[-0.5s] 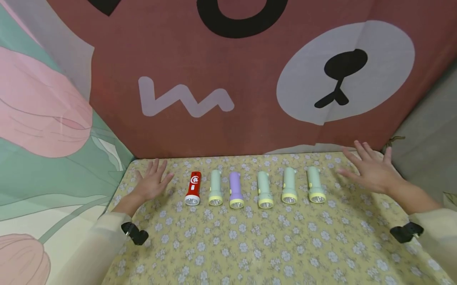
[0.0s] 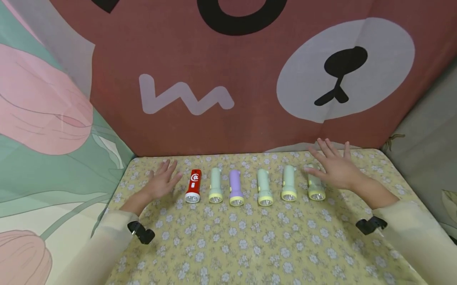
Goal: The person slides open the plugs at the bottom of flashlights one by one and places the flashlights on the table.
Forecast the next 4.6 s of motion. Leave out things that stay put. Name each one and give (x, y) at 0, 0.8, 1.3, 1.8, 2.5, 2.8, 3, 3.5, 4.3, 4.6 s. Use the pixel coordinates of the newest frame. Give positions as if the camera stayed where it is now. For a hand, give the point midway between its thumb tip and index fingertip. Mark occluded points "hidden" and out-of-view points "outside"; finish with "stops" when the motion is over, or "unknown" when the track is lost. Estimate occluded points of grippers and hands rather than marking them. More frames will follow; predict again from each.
left hand: (180, 167) (188, 168) (191, 168) (190, 169) (191, 170) (192, 171) (192, 172) stops
right hand: (310, 158) (249, 170) (228, 175) (208, 179) (190, 188) (186, 191) (188, 189) stops

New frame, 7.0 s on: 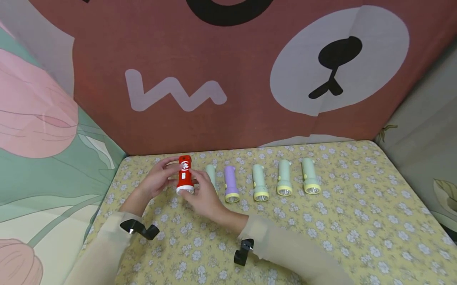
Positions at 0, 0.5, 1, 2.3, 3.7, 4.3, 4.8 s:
red flashlight: (185, 175) (187, 174) (188, 176) (194, 180) (194, 184) stops
left hand: (183, 161) (184, 160) (184, 161) (190, 167) (190, 171) (190, 173) (191, 174)
right hand: (186, 179) (190, 176) (190, 179) (195, 185) stops

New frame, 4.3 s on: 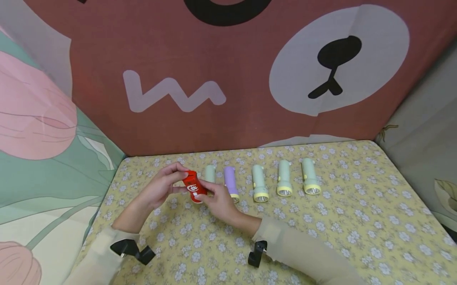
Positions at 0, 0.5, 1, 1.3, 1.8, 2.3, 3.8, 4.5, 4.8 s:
red flashlight: (194, 187) (194, 187) (195, 188) (194, 189) (194, 186) (193, 182) (181, 174) (173, 174) (169, 175)
left hand: (189, 174) (190, 175) (192, 176) (193, 176) (192, 172) (191, 167) (175, 158) (170, 159) (165, 159)
right hand: (196, 187) (195, 188) (196, 188) (197, 188) (196, 185) (194, 183) (187, 185) (176, 184) (171, 183)

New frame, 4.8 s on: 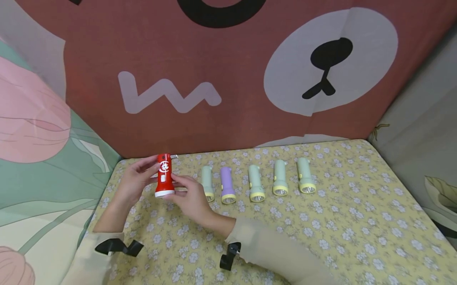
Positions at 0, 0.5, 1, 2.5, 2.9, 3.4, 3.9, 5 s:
red flashlight: (165, 176) (156, 176) (154, 178) (156, 187) stops
left hand: (162, 160) (154, 163) (152, 164) (154, 175) stops
right hand: (167, 185) (158, 186) (155, 187) (158, 195) stops

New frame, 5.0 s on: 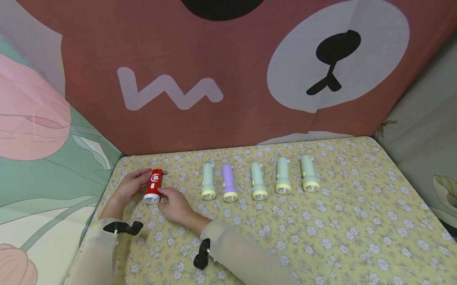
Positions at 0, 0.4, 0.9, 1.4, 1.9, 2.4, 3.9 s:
left hand: (153, 170) (150, 169) (155, 168) (170, 170) (185, 170) (199, 169) (206, 171)
right hand: (159, 197) (156, 202) (156, 203) (175, 200) (194, 192) (201, 189) (207, 187)

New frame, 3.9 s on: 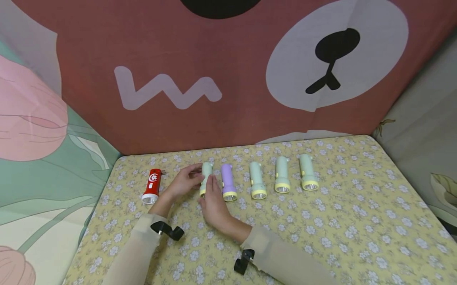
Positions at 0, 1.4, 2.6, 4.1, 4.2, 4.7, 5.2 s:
left hand: (205, 170) (198, 171) (194, 166) (202, 163) (203, 162) stops
right hand: (206, 186) (199, 187) (201, 186) (211, 183) (212, 182) (214, 180) (215, 179)

